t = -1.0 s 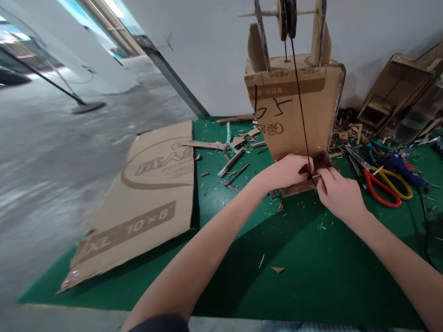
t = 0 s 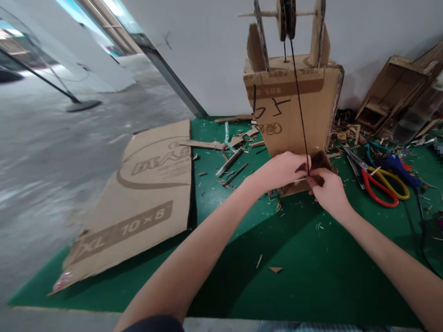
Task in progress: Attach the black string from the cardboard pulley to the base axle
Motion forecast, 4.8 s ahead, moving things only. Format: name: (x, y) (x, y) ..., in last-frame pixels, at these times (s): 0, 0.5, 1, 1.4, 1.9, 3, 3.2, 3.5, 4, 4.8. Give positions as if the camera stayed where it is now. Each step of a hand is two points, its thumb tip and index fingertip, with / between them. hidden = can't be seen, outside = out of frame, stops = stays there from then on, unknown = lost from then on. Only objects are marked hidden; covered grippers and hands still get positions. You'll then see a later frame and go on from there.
right hand: (308, 178)/(305, 178) (308, 176)/(305, 177) (309, 176)/(306, 178) (310, 176)/(307, 177) (311, 177)/(307, 178) (323, 168)/(326, 169) (323, 169)/(323, 171) (337, 162)/(335, 162) (346, 163)/(345, 165) (353, 184)/(353, 186)

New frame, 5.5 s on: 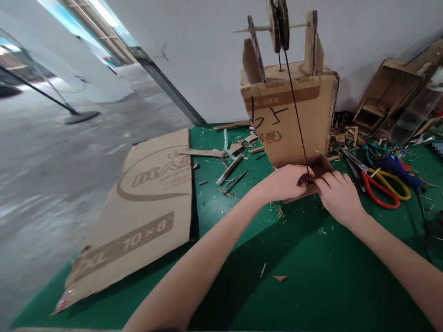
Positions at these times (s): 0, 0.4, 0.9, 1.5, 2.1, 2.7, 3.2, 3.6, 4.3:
left hand: (303, 185)/(314, 181) (308, 179)/(311, 180) (311, 182)/(310, 185) (305, 184)/(312, 184) (305, 175)/(309, 171) (306, 180)/(305, 182) (306, 178)/(309, 180) (303, 176)/(304, 178) (306, 179)/(307, 181)
right hand: (322, 187)/(317, 183) (315, 194)/(312, 196) (321, 191)/(316, 193) (327, 183)/(325, 185) (316, 169)/(317, 171) (309, 170)/(312, 173) (320, 173)/(316, 177) (317, 173)/(315, 177) (312, 178)/(312, 176)

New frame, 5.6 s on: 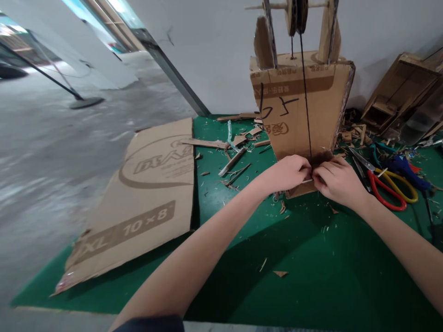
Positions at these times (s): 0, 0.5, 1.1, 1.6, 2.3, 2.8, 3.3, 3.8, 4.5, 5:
left hand: (307, 173)/(309, 181) (307, 173)/(310, 178) (312, 174)/(314, 175) (313, 175)/(315, 178) (315, 175)/(316, 177) (316, 174)/(315, 176) (315, 173)/(317, 175) stops
right hand: (317, 175)/(317, 179) (316, 177)/(318, 179) (322, 173)/(323, 176) (318, 174)/(320, 174) (327, 176)/(328, 178) (321, 171)/(322, 164) (335, 160)/(327, 157) (326, 152)/(325, 152) (321, 174)/(323, 174) (336, 187)/(330, 191)

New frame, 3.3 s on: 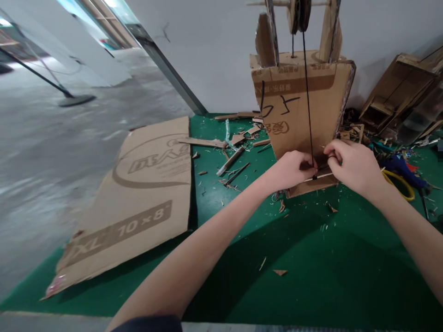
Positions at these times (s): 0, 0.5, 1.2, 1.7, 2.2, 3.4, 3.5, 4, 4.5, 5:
left hand: (315, 172)/(316, 174) (315, 170)/(316, 173) (316, 172)/(317, 176) (315, 169)/(315, 175) (313, 167)/(312, 173) (306, 181)/(307, 185) (308, 182)/(309, 186) (308, 175)/(312, 180) (310, 177)/(311, 180) (322, 183)/(325, 183)
right hand: (334, 159)/(327, 157) (326, 151)/(324, 151) (320, 173)/(322, 173) (336, 186)/(329, 190) (329, 194)/(324, 200) (313, 193)/(314, 190) (314, 192)/(314, 190) (313, 184)/(316, 186) (315, 183)/(316, 188) (314, 185)/(316, 190)

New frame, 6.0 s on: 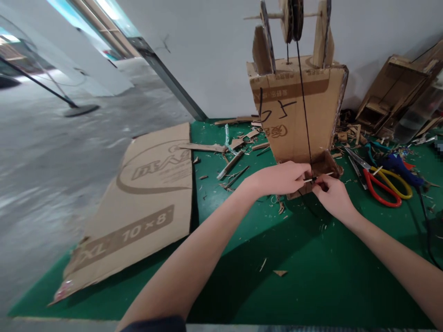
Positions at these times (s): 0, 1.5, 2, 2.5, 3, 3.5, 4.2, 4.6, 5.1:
left hand: (302, 182)/(308, 185) (308, 180)/(313, 181) (312, 180)/(312, 182) (311, 178)/(313, 182) (309, 180)/(316, 182) stops

